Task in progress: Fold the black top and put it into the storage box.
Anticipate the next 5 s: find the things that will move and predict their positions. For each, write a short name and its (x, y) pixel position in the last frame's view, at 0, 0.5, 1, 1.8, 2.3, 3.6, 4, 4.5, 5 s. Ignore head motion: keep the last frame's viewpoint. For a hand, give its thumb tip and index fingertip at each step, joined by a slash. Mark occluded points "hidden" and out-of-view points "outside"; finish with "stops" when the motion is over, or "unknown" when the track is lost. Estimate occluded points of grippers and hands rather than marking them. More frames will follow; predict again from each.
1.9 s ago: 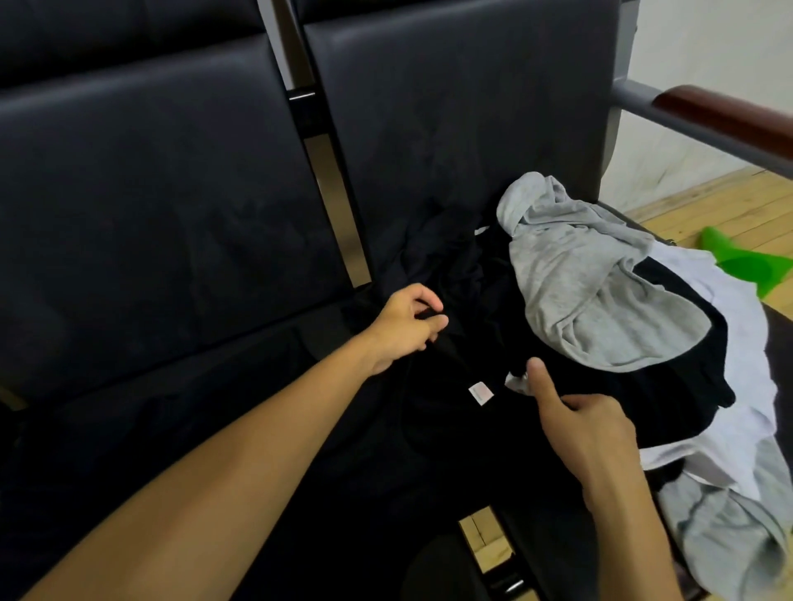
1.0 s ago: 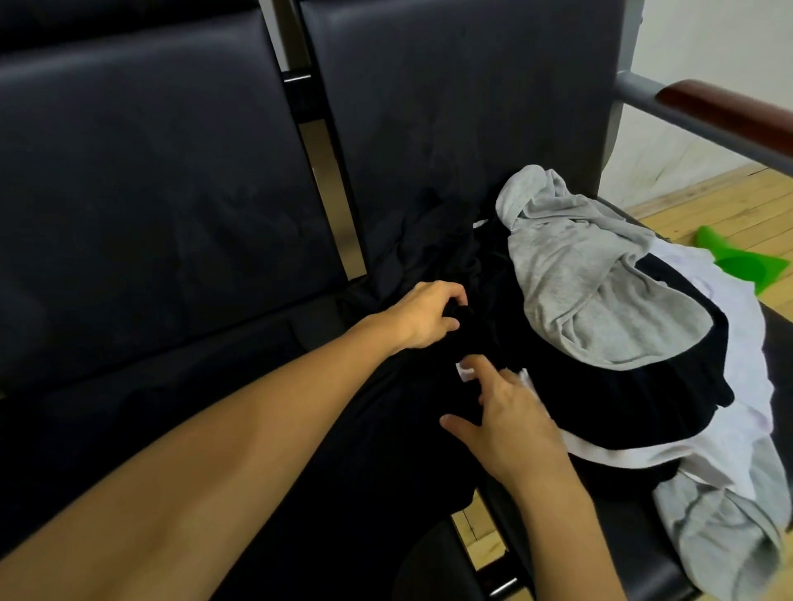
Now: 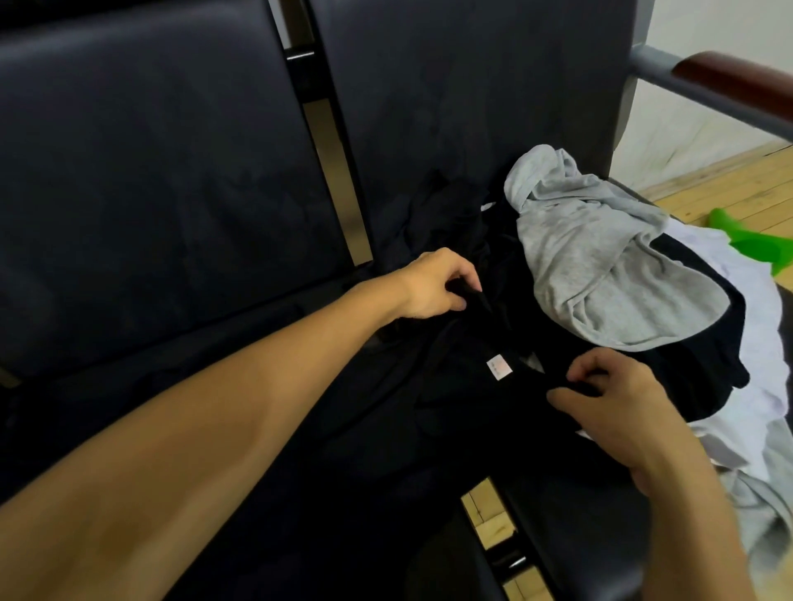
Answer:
black tank top: (378, 427) (264, 483) (199, 553) (199, 503) outside hidden hidden hidden hidden
left hand: (461, 302)/(479, 290) (321, 309)/(341, 308) (232, 420)/(264, 386) (246, 371)/(240, 351) outside unknown
right hand: (542, 394)/(559, 384) (394, 401)/(419, 403) (314, 469)/(344, 456) (325, 429)/(353, 446) outside/(158, 395) unknown

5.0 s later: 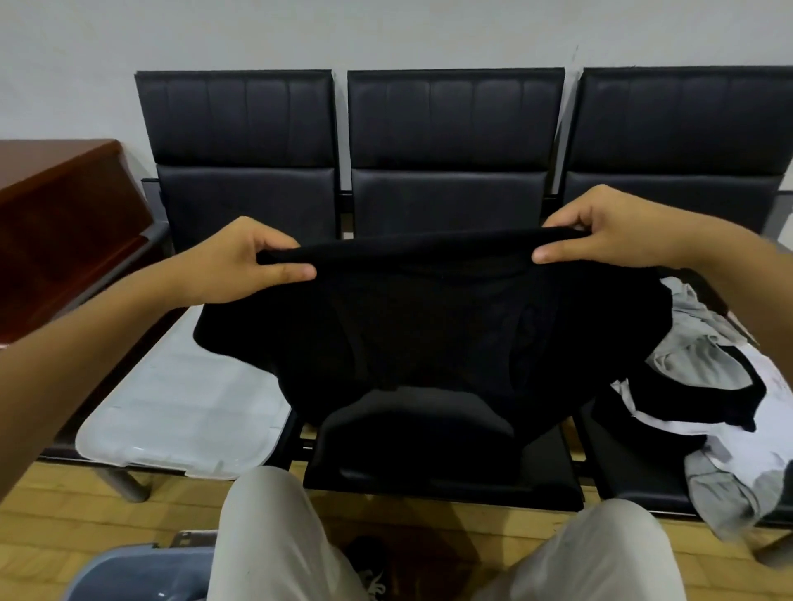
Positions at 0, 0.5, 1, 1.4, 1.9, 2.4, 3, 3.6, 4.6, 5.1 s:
black tank top: (428, 328) (427, 352) (429, 345) (427, 354) (428, 365) (472, 375) (425, 347) (410, 380) outside outside
left hand: (313, 268)/(312, 279) (302, 244)/(307, 258) (367, 260)/(358, 256) (359, 353)/(363, 340) (430, 340)/(428, 332) (509, 334)/(510, 328) (386, 311)/(390, 322) (400, 353)/(408, 342) outside outside
right hand: (537, 257)/(533, 261) (540, 254)/(528, 263) (492, 252)/(498, 250) (482, 345)/(482, 339) (483, 374)/(500, 370) (527, 367)/(539, 364) (431, 361)/(431, 359) (440, 371)/(446, 367) outside outside

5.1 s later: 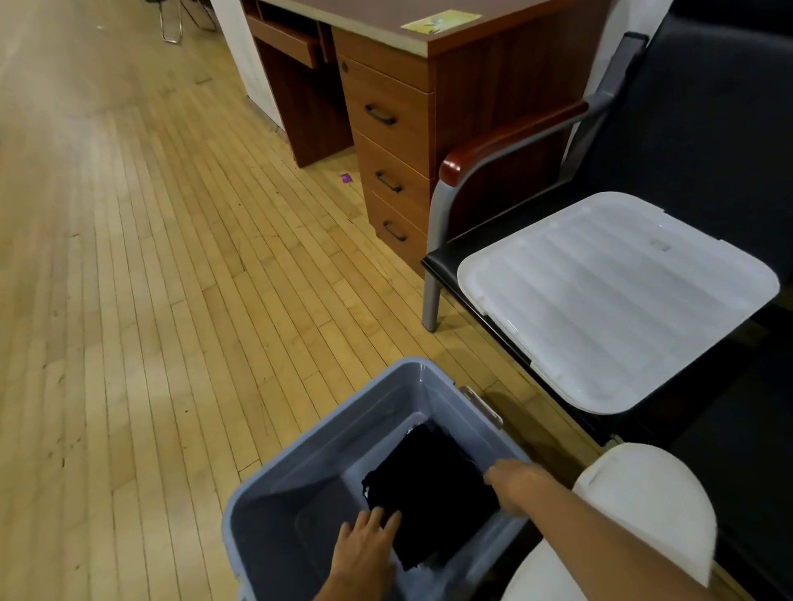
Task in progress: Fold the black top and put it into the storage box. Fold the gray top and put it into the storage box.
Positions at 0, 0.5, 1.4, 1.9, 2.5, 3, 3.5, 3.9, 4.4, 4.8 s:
gray tank top: outside outside outside hidden outside outside outside (788, 442) outside outside
left hand: (390, 553)/(400, 502) (561, 389)/(554, 389) outside unknown
right hand: (514, 501)/(492, 480) (573, 388)/(566, 386) outside unknown

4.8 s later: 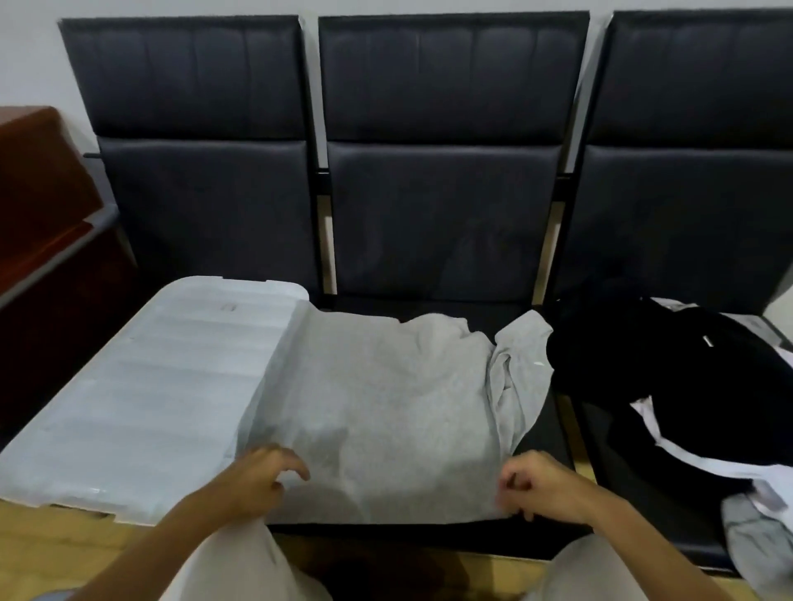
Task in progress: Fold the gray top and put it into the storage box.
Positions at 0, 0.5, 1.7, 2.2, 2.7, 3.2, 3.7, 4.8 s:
gray tank top: (396, 415) (395, 396) (483, 399) (500, 385) (434, 378) (426, 401) (431, 359) (406, 408)
left hand: (272, 484)/(308, 481) (478, 384)/(481, 380) (564, 332)/(564, 320) (581, 315)/(584, 317) (414, 322)/(427, 325) (483, 346)/(486, 351) (378, 247)/(383, 255) (313, 294)/(294, 297)
right hand: (493, 502)/(506, 502) (497, 400)/(508, 407) (651, 424)/(653, 440) (643, 375)/(650, 404) (472, 382)/(469, 391) (502, 434)/(509, 418) (525, 321)/(527, 330) (486, 291)/(496, 299)

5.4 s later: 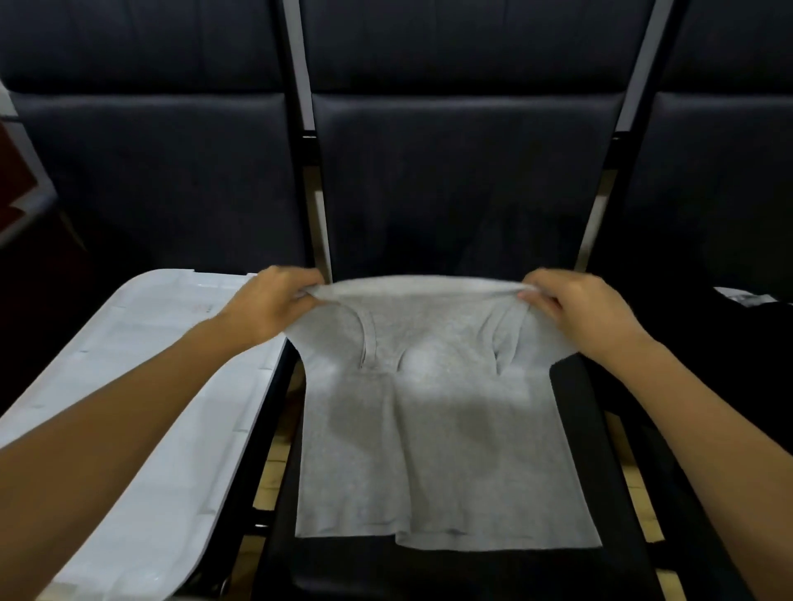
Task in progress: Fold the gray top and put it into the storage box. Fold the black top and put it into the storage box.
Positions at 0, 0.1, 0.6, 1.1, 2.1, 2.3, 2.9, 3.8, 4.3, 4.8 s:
gray tank top: (436, 409) (436, 438) (442, 459) (491, 464) (421, 488) (413, 484) outside outside hidden hidden
left hand: (319, 297)/(313, 300) (315, 353)/(311, 348) (435, 433)/(428, 425) (551, 379)/(557, 379) (435, 414)/(456, 407) (335, 449)/(363, 429) outside outside (239, 525)/(245, 520) (719, 416)/(729, 407)
right hand: (522, 290)/(528, 294) (530, 363)/(527, 353) (540, 484)/(578, 458) (588, 469)/(601, 480) (469, 497)/(485, 498) (460, 474)/(472, 477) outside outside (247, 533)/(256, 534) (738, 410)/(740, 406)

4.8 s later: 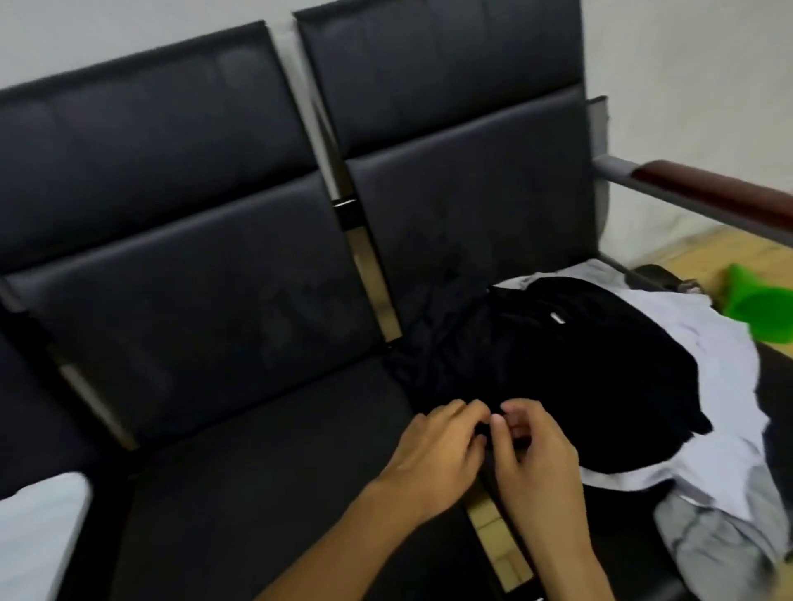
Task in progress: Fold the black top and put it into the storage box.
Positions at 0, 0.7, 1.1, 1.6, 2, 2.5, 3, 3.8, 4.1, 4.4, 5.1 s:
black top: (446, 347) (432, 361) outside outside outside outside outside outside outside outside outside
left hand: (484, 431)/(492, 415) (393, 359)/(413, 357) outside outside outside outside/(169, 591) outside outside outside outside unknown
right hand: (493, 418)/(495, 412) (506, 441)/(552, 374) (336, 597)/(315, 516) (300, 597)/outside outside (213, 574)/(220, 571) (213, 554)/(218, 580) (230, 590)/outside (304, 525)/(303, 505) (329, 518)/(308, 507) unknown

